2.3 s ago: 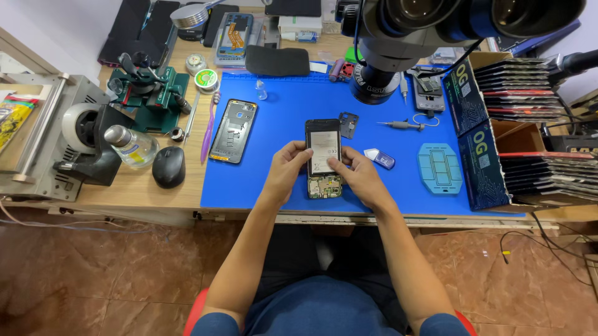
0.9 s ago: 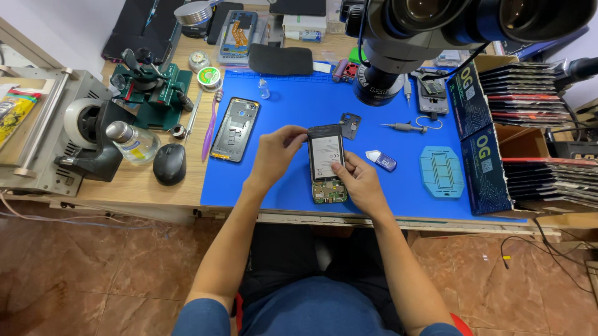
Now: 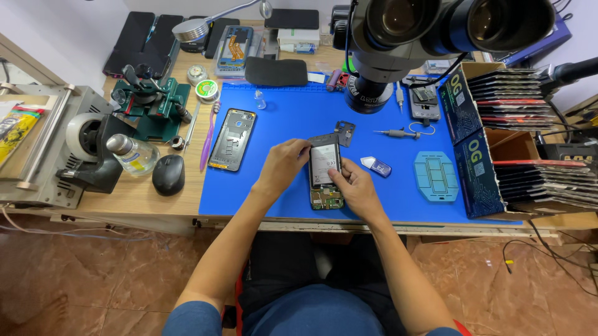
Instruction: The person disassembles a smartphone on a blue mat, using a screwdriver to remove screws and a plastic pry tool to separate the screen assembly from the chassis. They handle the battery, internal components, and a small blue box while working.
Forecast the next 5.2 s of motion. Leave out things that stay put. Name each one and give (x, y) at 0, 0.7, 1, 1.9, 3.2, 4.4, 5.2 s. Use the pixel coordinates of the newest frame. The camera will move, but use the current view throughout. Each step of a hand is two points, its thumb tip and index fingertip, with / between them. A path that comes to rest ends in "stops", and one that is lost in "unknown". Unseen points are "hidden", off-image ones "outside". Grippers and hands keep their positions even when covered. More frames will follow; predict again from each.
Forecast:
strip of black tape: (320, 140) (335, 136) (338, 135) (338, 135) (334, 140) (331, 140) (331, 135)
left hand: (308, 148)/(310, 144) (335, 137)/(333, 139) (336, 137)/(334, 138) (336, 139)/(334, 142) (339, 141)/(336, 141) (333, 137)/(329, 141) (322, 129)/(323, 135)
right hand: (329, 169)/(325, 157) (332, 169)/(335, 149) (334, 169)/(336, 147) (333, 169)/(337, 149) (332, 172)/(335, 151) (332, 172)/(332, 153) (337, 168)/(336, 149)

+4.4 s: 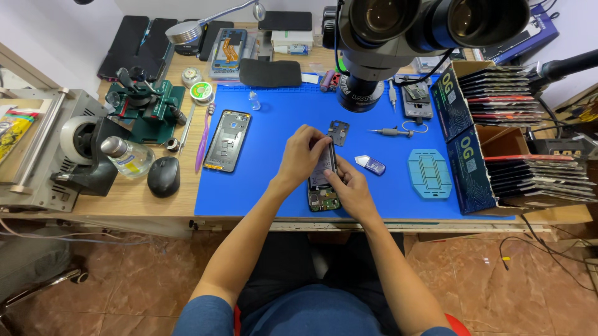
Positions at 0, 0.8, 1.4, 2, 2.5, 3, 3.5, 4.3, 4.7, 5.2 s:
opened smartphone with exposed battery: (322, 174) (325, 169) (305, 182) (297, 189) (296, 182) stops
strip of black tape: (325, 139) (325, 134) (328, 160) (328, 181) (324, 172) (326, 164) (344, 143) (323, 178) (307, 179) (352, 174)
left hand: (328, 137)/(323, 141) (316, 129)/(317, 135) (327, 153)/(322, 150) (329, 178)/(323, 173) (319, 196)/(308, 167) (318, 197)/(310, 166) (319, 198)/(310, 167) (320, 176)/(330, 171) (306, 176)/(318, 166) (328, 202)/(329, 178)
right hand: (327, 170)/(326, 152) (331, 167)/(330, 148) (309, 181)/(319, 168) (328, 184)/(327, 178) (326, 175)/(327, 173) (334, 154)/(335, 156) (355, 142)/(354, 143) (325, 181)/(328, 178) (312, 196)/(311, 178) (354, 166)/(348, 166)

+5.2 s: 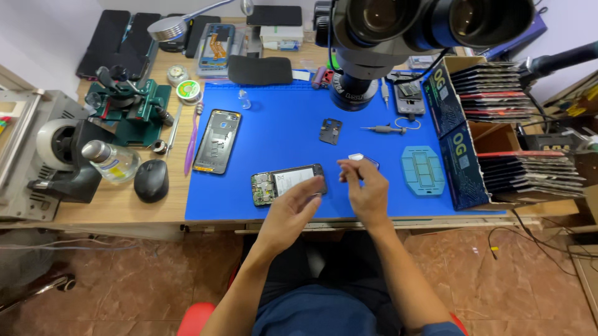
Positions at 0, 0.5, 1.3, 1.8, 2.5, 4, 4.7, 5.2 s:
opened smartphone with exposed battery: (289, 184) (289, 184) (278, 174) stops
gray precision screwdriver: (384, 129) (384, 129) (385, 125) (330, 163) (312, 164) (310, 166) (328, 152) (329, 157)
strip of black tape: (344, 172) (391, 111) (387, 118) (383, 123) stops
left hand: (320, 201)/(321, 176) (326, 197)/(329, 190) (308, 191)/(302, 166) (310, 188)/(303, 170) (310, 174)/(301, 173) (306, 179)/(303, 171) (307, 174)/(301, 173) (282, 156)/(283, 160)
right hand: (345, 163)/(339, 163) (391, 109)/(393, 108) (379, 129)/(381, 123) (319, 164)/(322, 162) (309, 167)/(310, 163) (316, 170)/(298, 156) (319, 155)/(320, 148) (321, 159)/(323, 156)

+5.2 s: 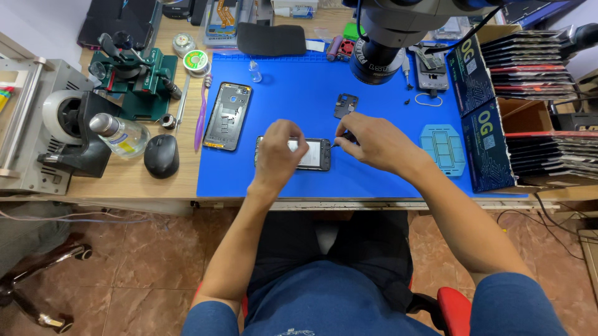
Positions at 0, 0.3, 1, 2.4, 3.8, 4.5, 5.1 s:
gray precision screwdriver: (348, 138) (338, 142) (333, 142) (340, 140) (333, 140) (322, 142) (323, 143)
left hand: (298, 136)/(299, 139) (236, 122)/(234, 117) (279, 131)/(285, 126) (320, 159)/(324, 148) (223, 124)/(224, 122) (321, 155)/(318, 145) (319, 155)/(315, 145)
right hand: (340, 139)/(342, 137) (337, 149)/(338, 143) (328, 139)/(329, 126) (333, 143)/(334, 131) (327, 138)/(336, 138) (324, 149)/(314, 130) (323, 141)/(318, 122)

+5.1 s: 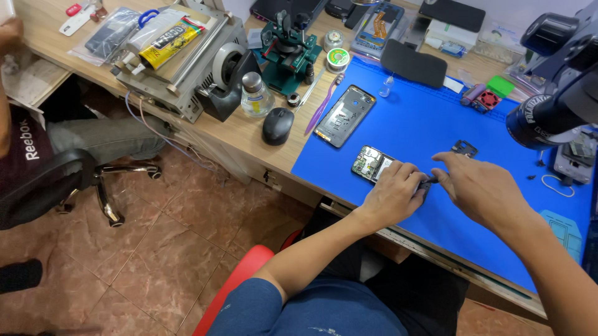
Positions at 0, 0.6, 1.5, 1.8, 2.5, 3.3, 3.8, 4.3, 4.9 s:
gray precision screwdriver: (435, 179) (441, 178) (469, 174) (471, 174) (444, 177) stops
left hand: (425, 188)/(424, 178) (425, 190)/(426, 178) (424, 183)/(417, 181) (419, 184)/(416, 181) (422, 174)/(419, 173) (424, 171)/(433, 172) (427, 174)/(433, 171) stops
right hand: (436, 177)/(438, 158) (435, 185)/(444, 159) (463, 175)/(461, 172) (463, 175)/(463, 172) (437, 171)/(456, 160) (454, 177)/(460, 165) (443, 179)/(459, 166) (449, 173)/(460, 158) (451, 179)/(442, 159)

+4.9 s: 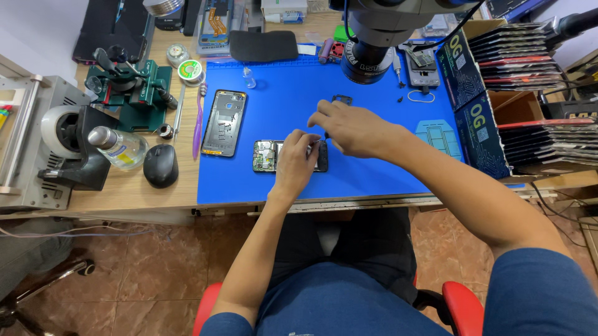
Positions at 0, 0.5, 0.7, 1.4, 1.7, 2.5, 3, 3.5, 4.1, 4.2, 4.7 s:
gray precision screwdriver: (328, 133) (328, 133) (328, 131) (334, 131) (343, 126) (338, 132) (323, 135) stops
left hand: (317, 142)/(318, 141) (317, 142)/(317, 141) (316, 141)/(317, 141) (316, 142)/(318, 141) (319, 141)/(319, 136) (216, 124)/(216, 120) (219, 120)/(220, 118) (273, 125)/(278, 117) (313, 147)/(313, 140) (313, 147)/(313, 141) (317, 143)/(314, 140)
right hand: (332, 136)/(317, 122) (330, 134)/(321, 119) (329, 130)/(320, 114) (330, 131)/(329, 118) (339, 131)/(339, 127) (331, 132)/(336, 130) (322, 128)/(334, 130) (319, 137)/(319, 125) (320, 128)/(316, 112) (320, 135)/(313, 117) (319, 136)/(317, 115)

